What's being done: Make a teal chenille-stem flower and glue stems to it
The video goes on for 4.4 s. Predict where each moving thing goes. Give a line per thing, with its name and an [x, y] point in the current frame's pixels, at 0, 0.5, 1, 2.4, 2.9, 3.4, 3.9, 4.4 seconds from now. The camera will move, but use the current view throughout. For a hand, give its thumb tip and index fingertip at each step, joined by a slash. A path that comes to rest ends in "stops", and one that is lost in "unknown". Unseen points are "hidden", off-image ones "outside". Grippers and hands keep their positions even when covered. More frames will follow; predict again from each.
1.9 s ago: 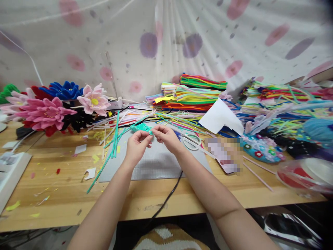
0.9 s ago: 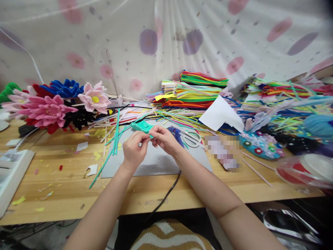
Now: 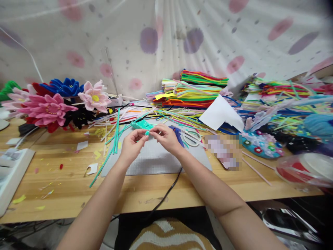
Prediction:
blue hot glue gun: [177, 133] [177, 133] [177, 133] [181, 129] [173, 132] [171, 131] stops
right hand: [150, 133]/[149, 135] [149, 133]/[149, 136] [149, 132]/[149, 135] [176, 135]/[175, 134] [168, 139]/[169, 143] [167, 139]/[168, 142] [167, 139]/[167, 141] [167, 139]/[166, 139]

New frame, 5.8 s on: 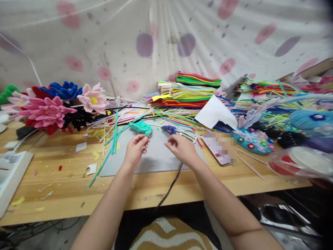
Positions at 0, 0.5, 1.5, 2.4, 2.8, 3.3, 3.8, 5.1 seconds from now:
right hand: [166, 143]/[168, 143] [150, 137]/[145, 133] [150, 131]/[152, 130] [148, 134]/[148, 129] [148, 132]/[149, 130] [148, 131]/[144, 130] [147, 132]/[147, 134] [148, 132]/[146, 131]

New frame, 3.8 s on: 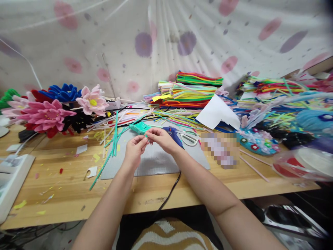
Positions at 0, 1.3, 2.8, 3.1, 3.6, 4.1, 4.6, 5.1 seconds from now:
small teal chenille-stem coil: [146, 136] [146, 134] hidden [149, 135] [142, 139] [145, 147] [146, 143] [141, 140]
left hand: [149, 138]/[147, 139] [149, 136]/[146, 133] [149, 135]/[143, 128] [152, 133]/[146, 127] [151, 143]/[146, 138] [145, 144]/[149, 145] [142, 144]/[145, 140] [137, 141]/[139, 138]
right hand: [146, 134]/[146, 137] [147, 134]/[145, 133] [148, 142]/[149, 135] [148, 137]/[149, 135] [145, 142]/[145, 147] [149, 149]/[151, 147] [150, 146]/[155, 150] [147, 144]/[152, 149]

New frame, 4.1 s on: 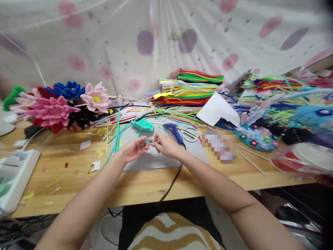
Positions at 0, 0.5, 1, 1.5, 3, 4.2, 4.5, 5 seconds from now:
small teal chenille-stem coil: [147, 142] [148, 138] [143, 135] [140, 133] [138, 132] [138, 134] [139, 135] [124, 139]
left hand: [146, 139]/[151, 140] [144, 139]/[147, 136] [139, 137]/[141, 133] [137, 135]/[139, 131] [133, 132]/[140, 127] [136, 129]/[139, 130] [139, 133]/[141, 133] [126, 133]/[124, 135]
right hand: [151, 144]/[153, 143] [152, 141]/[156, 145] [149, 139]/[154, 144] [150, 140]/[154, 144] [149, 140]/[148, 143] [148, 140]/[147, 141] [151, 137]/[149, 137] [151, 132]/[150, 121]

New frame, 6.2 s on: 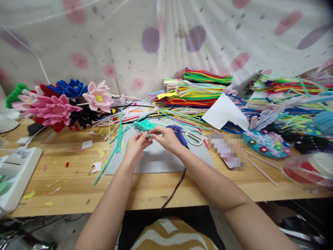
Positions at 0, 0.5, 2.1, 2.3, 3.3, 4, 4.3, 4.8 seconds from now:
right hand: [150, 135]/[148, 136] [148, 135]/[149, 136] [153, 138]/[152, 139] [152, 138]/[151, 139] [152, 134]/[151, 135] [153, 135]/[153, 138] [181, 143]/[185, 148] [175, 134]/[172, 133]

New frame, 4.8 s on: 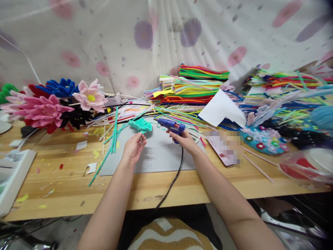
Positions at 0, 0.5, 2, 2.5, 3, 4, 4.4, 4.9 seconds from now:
blue hot glue gun: [173, 126] [165, 130] [177, 127] [174, 130] [166, 131] [165, 130] [178, 125] [176, 125]
right hand: [170, 132]/[168, 132] [162, 136]/[165, 140] [172, 131]/[172, 134] [169, 134]/[172, 136] [162, 136]/[165, 141] [161, 136]/[165, 141] [173, 128]/[172, 132] [171, 128]/[176, 129]

